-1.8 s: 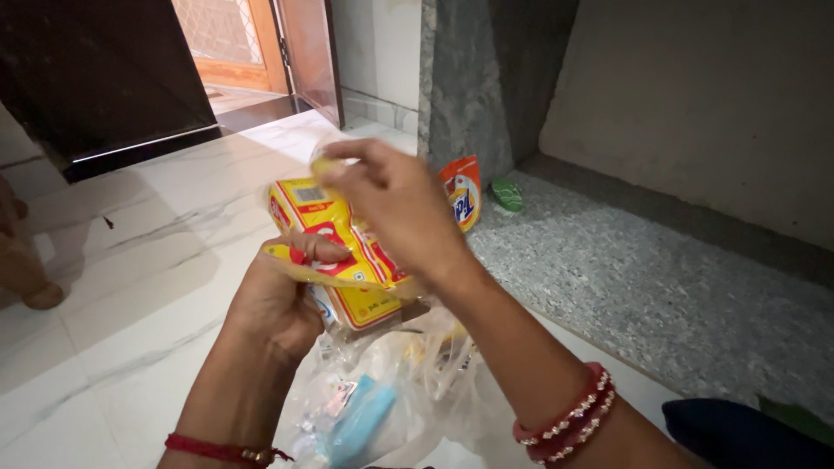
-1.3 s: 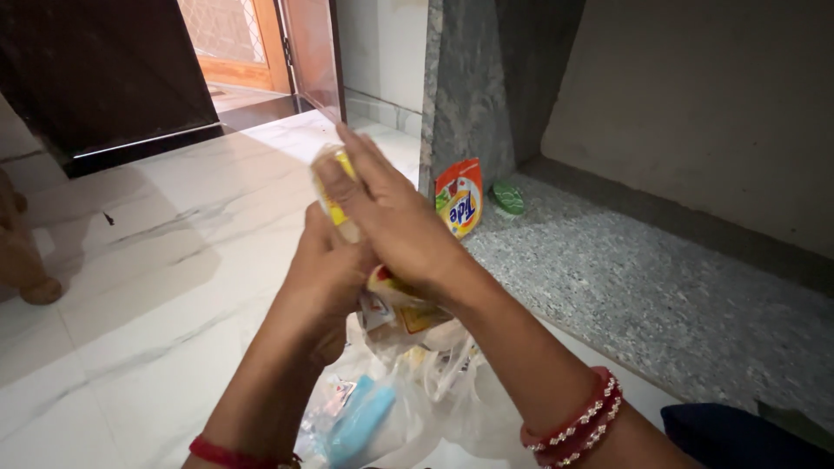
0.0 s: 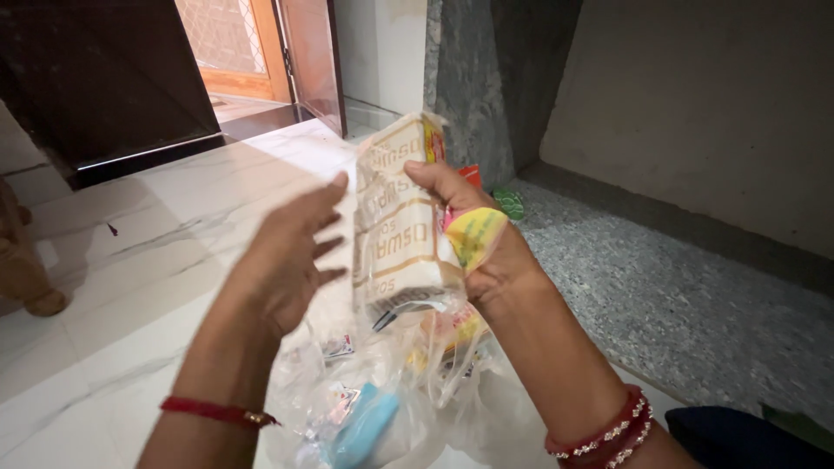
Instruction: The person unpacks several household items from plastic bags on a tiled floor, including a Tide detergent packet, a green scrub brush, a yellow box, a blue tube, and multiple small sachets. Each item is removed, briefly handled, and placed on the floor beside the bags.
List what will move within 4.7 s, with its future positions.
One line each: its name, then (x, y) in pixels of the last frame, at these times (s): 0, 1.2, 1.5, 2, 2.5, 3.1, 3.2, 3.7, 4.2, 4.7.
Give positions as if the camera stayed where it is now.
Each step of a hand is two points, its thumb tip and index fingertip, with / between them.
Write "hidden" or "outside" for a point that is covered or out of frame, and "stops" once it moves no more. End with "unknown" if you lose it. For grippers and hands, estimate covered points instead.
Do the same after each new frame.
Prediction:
yellow and cream soap multipack: (404, 221) (449, 285) (494, 261) (499, 238) stops
blue tube with white cap: (364, 426) (364, 426) (364, 426) (364, 426) (364, 426) (364, 426) (364, 426) (362, 442) stops
left hand: (338, 180)/(341, 191) (453, 257)/(452, 262) (488, 253)/(471, 250) (488, 240)/(473, 224) (446, 246)/(440, 237) (330, 356)/(336, 345) (325, 374)/(337, 359) (308, 434)/(312, 412) (320, 444)/(328, 417) outside/(320, 437)
right hand: (414, 168)/(380, 170) (463, 251)/(449, 252) (502, 241)/(488, 244) (503, 230)/(499, 227) (469, 227)/(463, 216) (352, 345)/(338, 337) (352, 370)/(337, 361) (392, 431)/(373, 414) (381, 432)/(367, 404) (380, 432)/(378, 394)

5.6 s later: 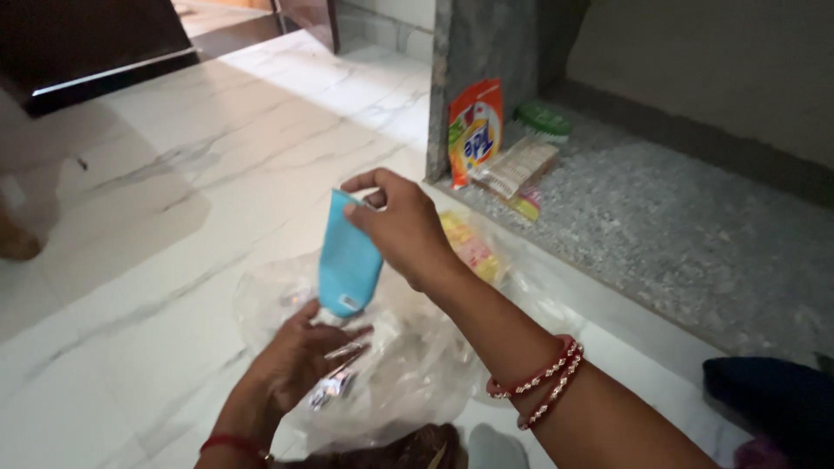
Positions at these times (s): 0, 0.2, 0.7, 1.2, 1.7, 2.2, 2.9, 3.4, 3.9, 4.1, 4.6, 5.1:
blue tube with white cap: (348, 258) (353, 184) (483, 192) (521, 157) stops
stack of white Dove sachets: (338, 375) (338, 375) (338, 375) (338, 375) (338, 375) (338, 375) (325, 371) (311, 392) (348, 345) (341, 345) (339, 332) (330, 351)
left hand: (345, 331)/(343, 296) (322, 245)/(337, 223) (465, 213)/(449, 197) (506, 178)/(492, 154) (485, 183)/(481, 162) (364, 302)/(372, 281) (312, 373)/(312, 349) (316, 373)/(308, 355) (301, 351)/(303, 335) (321, 319)/(327, 320) (319, 323)/(335, 323) (299, 308)/(348, 317)
right hand: (349, 212)/(349, 193) (378, 149)/(378, 138) (487, 195)/(475, 193) (523, 159)/(522, 155) (491, 162)/(495, 153) (365, 312)/(349, 289) (348, 366)/(337, 347) (338, 395)/(317, 368) (368, 346)/(357, 321) (357, 339)/(350, 319) (364, 309)/(364, 285) (362, 290)/(360, 278)

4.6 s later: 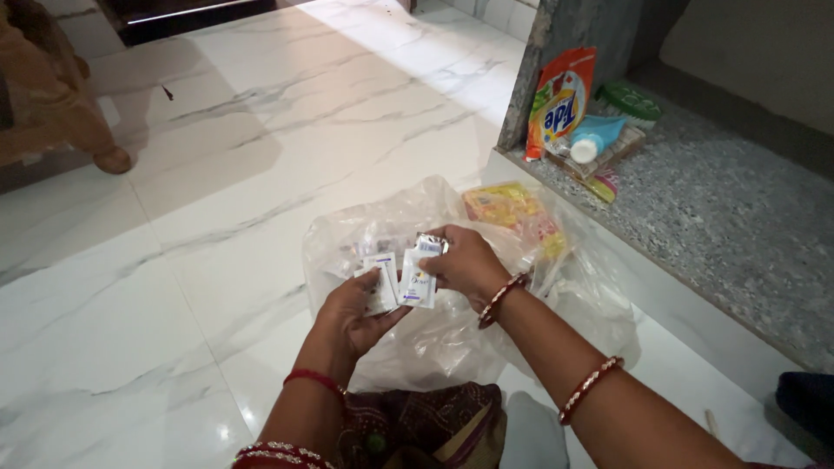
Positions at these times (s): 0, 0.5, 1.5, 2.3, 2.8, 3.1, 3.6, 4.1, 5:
stack of white Dove sachets: (401, 279) (394, 293) (355, 323) (347, 313) (365, 336) (359, 335) (338, 298) (343, 272) (392, 267)
left hand: (373, 271)/(386, 274) (359, 252)/(402, 270) (353, 313)/(356, 309) (340, 289)/(344, 289) (354, 302)/(360, 303) (347, 299)/(348, 303) (322, 268)/(343, 274) (289, 238)/(340, 241) (322, 224)/(405, 225)
right hand: (421, 264)/(422, 241) (423, 244)/(421, 233) (408, 326)/(390, 322) (398, 346)/(389, 340) (396, 358)/(394, 330) (391, 346)/(401, 336) (354, 325)/(354, 314) (373, 283)/(353, 263) (404, 259)/(384, 220)

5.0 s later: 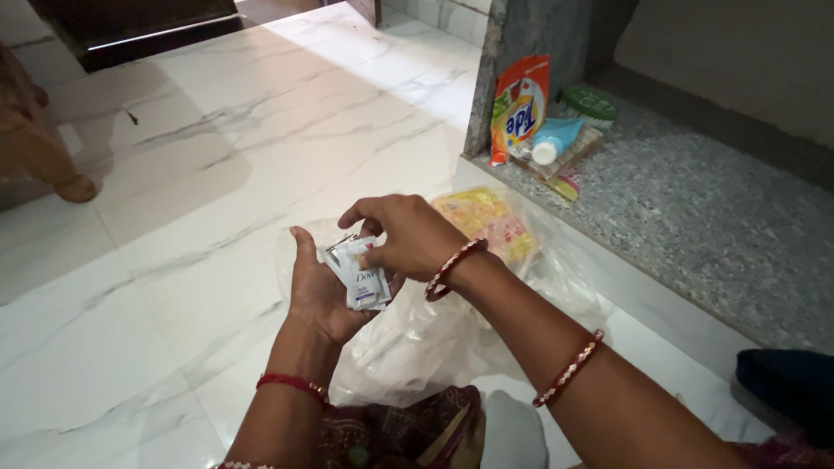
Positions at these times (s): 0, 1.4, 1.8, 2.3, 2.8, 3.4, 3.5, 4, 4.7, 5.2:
stack of white Dove sachets: (360, 272) (345, 275) (376, 277) (371, 263) (370, 269) (384, 229) (404, 209) (570, 174) (582, 190) (582, 190)
left hand: (288, 235)/(373, 231) (307, 239)/(348, 235) (317, 215)/(387, 224) (316, 209)/(391, 223) (320, 204)/(390, 237) (326, 158)/(407, 199) (345, 142)/(419, 181) (512, 163)/(519, 177) (564, 151)/(572, 162) (330, 187)/(339, 178)
right hand: (371, 264)/(350, 227) (375, 214)/(368, 197) (362, 273)/(352, 208) (385, 303)/(355, 212) (386, 299)/(351, 236) (396, 222)/(389, 205) (415, 196)/(406, 185) (586, 162)/(578, 164) (610, 160)/(620, 155) (392, 206)/(381, 190)

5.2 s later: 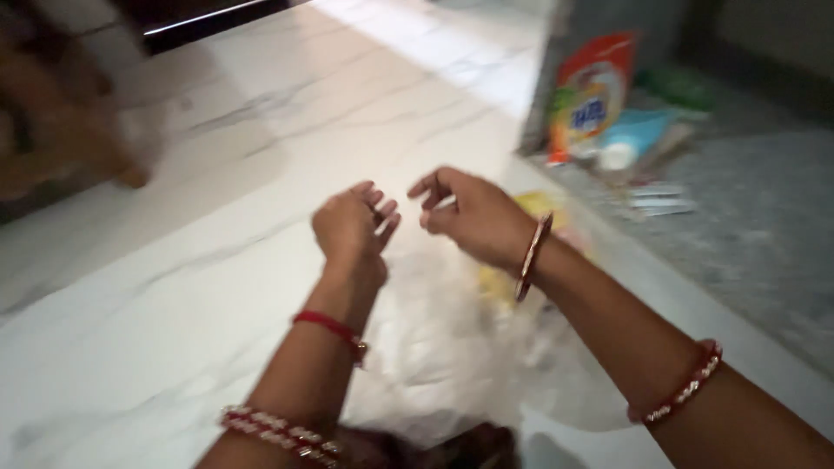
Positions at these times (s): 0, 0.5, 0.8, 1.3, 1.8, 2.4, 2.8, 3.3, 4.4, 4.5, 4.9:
bunch of Clinic Plus and Dove sachets: (367, 267) (367, 267) (367, 267) (346, 247) (368, 324) (377, 349) (384, 367) (394, 393) (409, 315) (417, 314) (422, 311)
clear plastic bag: (424, 339) (424, 339) (395, 300) (377, 281) (379, 315) (386, 331) (385, 347) (383, 358) (392, 404) stops
left hand: (363, 194)/(374, 182) (386, 319)/(392, 318) (347, 299)/(334, 239) (365, 309)/(348, 275) (339, 319)/(322, 258) (348, 330)/(340, 281) (311, 364)/(321, 311) (351, 369)/(357, 363) (352, 242)/(397, 250) (363, 240)/(438, 243) (438, 261)/(446, 253)
right hand: (429, 222)/(418, 202) (433, 302)/(421, 286) (418, 280)/(415, 270) (377, 272)/(385, 262) (427, 340)/(392, 326) (340, 362)/(343, 348) (381, 360)/(356, 344) (432, 400)/(417, 352) (412, 292)/(415, 272) (415, 292)/(423, 271) (455, 241)/(455, 246)

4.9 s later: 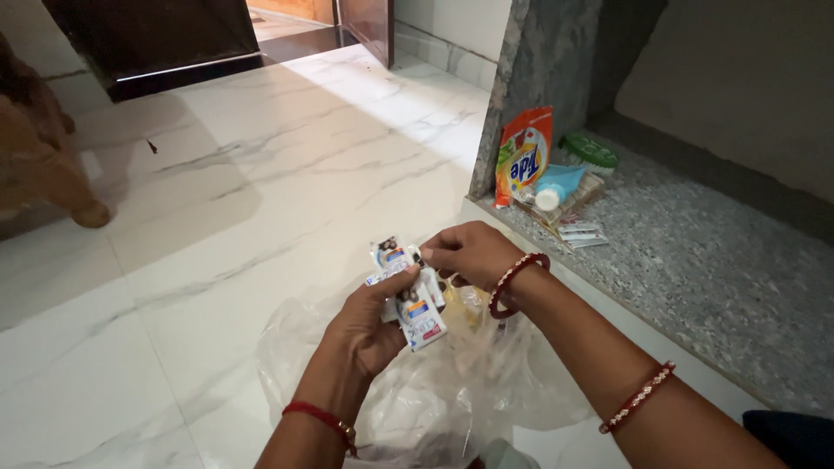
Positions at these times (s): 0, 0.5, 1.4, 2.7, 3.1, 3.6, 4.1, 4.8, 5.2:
bunch of Clinic Plus and Dove sachets: (408, 293) (401, 294) (390, 303) (393, 300) (391, 305) (392, 285) (380, 290) (373, 286) (370, 292)
left hand: (413, 268)/(417, 265) (382, 259)/(407, 262) (353, 267)/(377, 266) (345, 266)/(381, 259) (348, 279)/(376, 277) (386, 285)/(397, 277) (325, 267)/(382, 255) (322, 273)/(373, 253) (316, 276)/(359, 262)
right hand: (424, 254)/(424, 261) (431, 235)/(420, 221) (419, 268)/(422, 269) (409, 293)/(407, 274) (427, 239)/(430, 235) (430, 265)/(427, 244) (410, 306)/(394, 273) (404, 289)/(398, 264) (406, 304)/(402, 282)

